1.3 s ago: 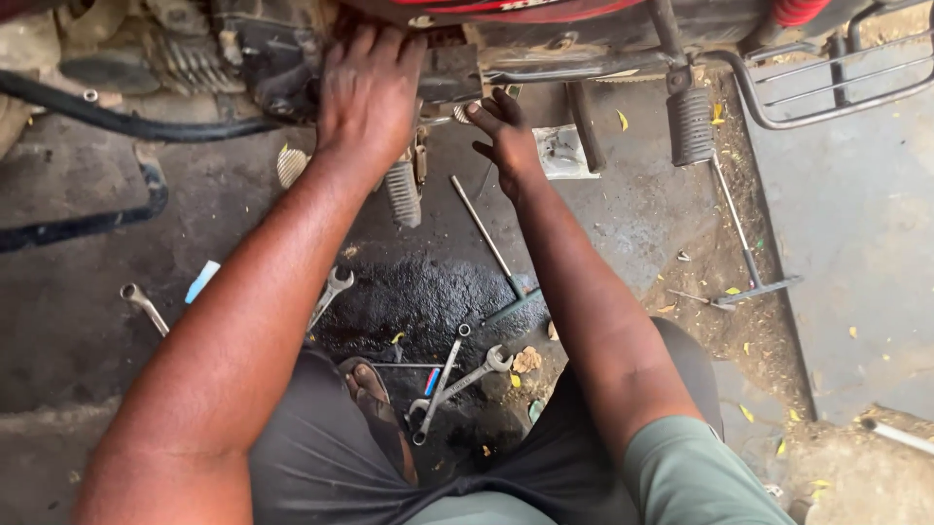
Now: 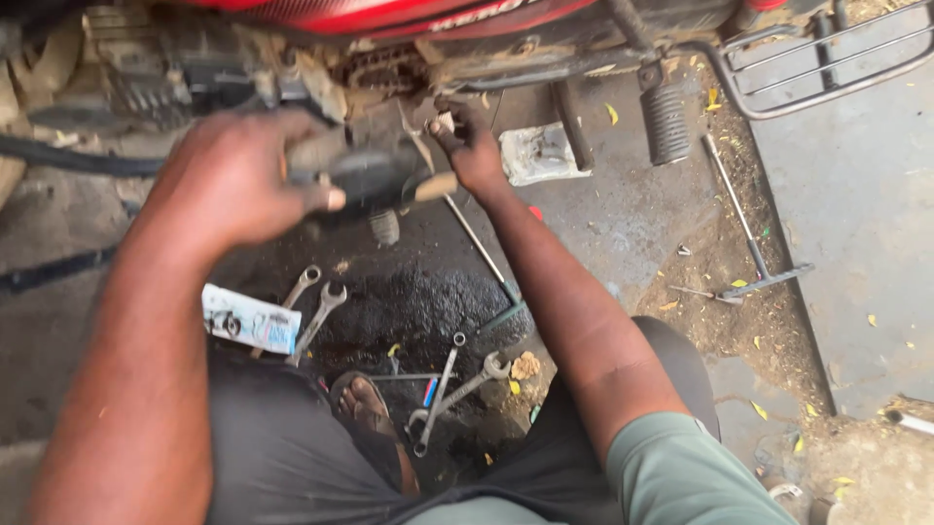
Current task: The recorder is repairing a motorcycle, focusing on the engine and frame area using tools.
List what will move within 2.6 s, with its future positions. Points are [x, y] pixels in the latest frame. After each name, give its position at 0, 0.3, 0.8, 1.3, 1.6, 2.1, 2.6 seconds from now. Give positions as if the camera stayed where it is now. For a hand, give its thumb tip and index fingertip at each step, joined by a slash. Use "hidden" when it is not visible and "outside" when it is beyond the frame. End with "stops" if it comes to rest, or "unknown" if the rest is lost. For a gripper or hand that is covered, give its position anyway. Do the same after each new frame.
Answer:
black sprocket cover: [365, 175] [344, 288] [365, 265] [378, 267] [369, 266] [369, 273] [411, 299]
left hand: [341, 202]/[322, 136] [327, 295]/[327, 246] [323, 256]/[329, 223] [330, 251]/[343, 231] [337, 257]/[346, 231] [341, 288]/[338, 229] [332, 288]/[321, 239]
right hand: [437, 130]/[441, 103] [447, 140]/[461, 105] [391, 286]/[395, 243] [394, 274]/[400, 240] [386, 280]/[389, 238] [391, 290]/[388, 248] [430, 307]/[421, 278]

